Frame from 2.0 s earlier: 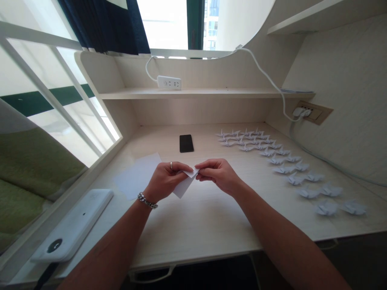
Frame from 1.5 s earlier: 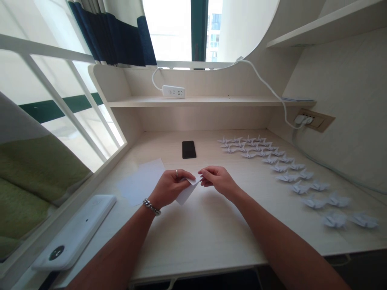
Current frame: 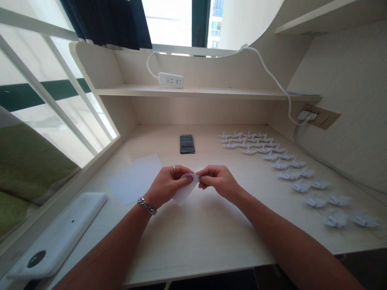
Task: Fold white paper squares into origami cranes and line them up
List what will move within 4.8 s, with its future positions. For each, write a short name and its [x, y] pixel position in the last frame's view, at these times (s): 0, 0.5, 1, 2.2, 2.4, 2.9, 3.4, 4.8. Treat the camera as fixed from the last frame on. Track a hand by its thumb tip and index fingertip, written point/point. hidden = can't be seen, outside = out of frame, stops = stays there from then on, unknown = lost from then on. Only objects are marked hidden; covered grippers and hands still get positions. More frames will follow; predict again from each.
left hand: [195, 177]/[194, 175] [192, 177]/[192, 180] [196, 182]/[197, 179] [196, 185]/[197, 182] [195, 183]/[196, 181] [187, 169]/[189, 167] [196, 180]/[193, 177] [195, 176]/[193, 174]
right hand: [199, 178]/[196, 175] [205, 178]/[200, 173] [197, 181]/[196, 182] [197, 185]/[199, 184] [197, 185]/[199, 182] [196, 178]/[199, 176] [193, 181]/[196, 180] [193, 183]/[198, 181]

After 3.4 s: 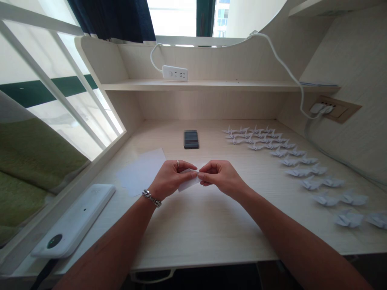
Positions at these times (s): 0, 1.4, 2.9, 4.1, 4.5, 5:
left hand: [199, 174]/[197, 172] [198, 170]/[196, 169] [199, 175]/[196, 173] [201, 179]/[197, 180] [197, 174]/[196, 175] [198, 169]/[196, 178]

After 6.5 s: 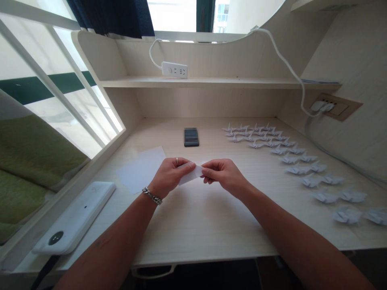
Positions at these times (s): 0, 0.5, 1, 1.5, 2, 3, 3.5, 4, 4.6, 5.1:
folded white origami paper: [192, 174] [191, 171] [193, 174] [194, 176] [196, 176] [194, 187] [201, 176] [195, 182] [195, 178] [201, 168]
left hand: [197, 164]/[196, 171] [195, 162]/[193, 168] [197, 165]/[196, 170] [200, 168]/[198, 173] [199, 168]/[198, 171] [202, 176]/[203, 181] [196, 166]/[196, 171] [200, 172]/[198, 177] [196, 164]/[194, 172] [199, 170]/[197, 168]
right hand: [200, 171]/[199, 171] [208, 164]/[205, 162] [202, 169]/[204, 176] [202, 171]/[202, 175] [204, 173]/[203, 178] [206, 173]/[207, 177] [214, 165]/[216, 169] [207, 171]/[207, 173] [205, 169]/[206, 167] [209, 160]/[207, 166]

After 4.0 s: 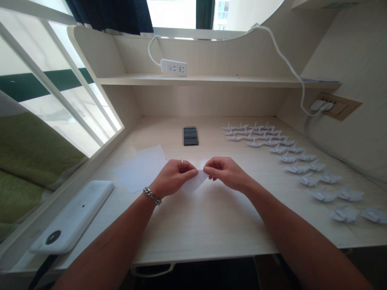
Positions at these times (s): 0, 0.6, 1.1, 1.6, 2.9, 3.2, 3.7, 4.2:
folded white origami paper: [194, 181] [194, 177] [200, 167] [200, 172] [194, 177] stops
left hand: [199, 171]/[197, 176] [194, 163]/[193, 171] [198, 169]/[196, 167] [198, 173]/[199, 169] [193, 169]/[197, 165] [191, 169]/[197, 167] [193, 166]/[196, 158] [200, 168]/[197, 164]
right hand: [205, 170]/[206, 172] [204, 168]/[205, 166] [208, 159]/[206, 165] [203, 168]/[204, 169] [205, 173]/[201, 169] [205, 175]/[199, 171] [200, 175]/[200, 171] [198, 174]/[202, 170]

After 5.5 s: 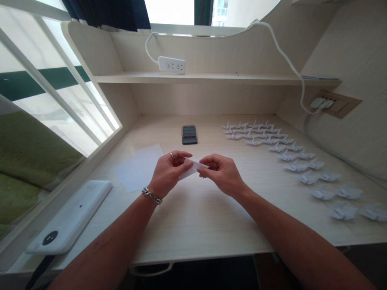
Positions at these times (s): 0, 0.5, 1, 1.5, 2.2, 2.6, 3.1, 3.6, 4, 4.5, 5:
left hand: [196, 163]/[192, 157] [199, 166]/[195, 161] [198, 167]/[194, 162] [199, 169]/[196, 165] [198, 167]/[196, 164] [197, 167]/[193, 168] [193, 158]/[195, 168] [199, 166]/[196, 173] [198, 163]/[197, 174] [199, 166]/[197, 172] [191, 159]/[189, 164]
right hand: [198, 171]/[200, 164] [199, 169]/[200, 165] [202, 162]/[201, 164] [198, 167]/[197, 172] [196, 169]/[199, 174] [196, 170]/[200, 174] [197, 169]/[200, 174] [196, 169]/[199, 174] [196, 169]/[200, 174] [195, 168]/[199, 174] [203, 163]/[206, 169]

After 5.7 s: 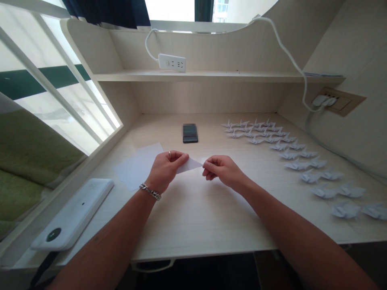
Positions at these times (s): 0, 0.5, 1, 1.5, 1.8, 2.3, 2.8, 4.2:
folded white origami paper: [189, 165] [192, 168] [195, 170] [190, 163] [197, 175] [206, 172] [202, 165] [194, 160]
left hand: [192, 156]/[189, 160] [195, 159]/[192, 163] [198, 161]/[195, 166] [190, 154]/[187, 158] [201, 167]/[199, 172] [196, 168]/[195, 173] [199, 163]/[198, 165] [198, 156]/[198, 153]
right hand: [201, 164]/[204, 171] [202, 167]/[203, 172] [203, 169]/[202, 172] [205, 160]/[206, 164] [203, 164]/[205, 168] [213, 159]/[216, 163] [202, 164]/[201, 166] [201, 165]/[198, 161]

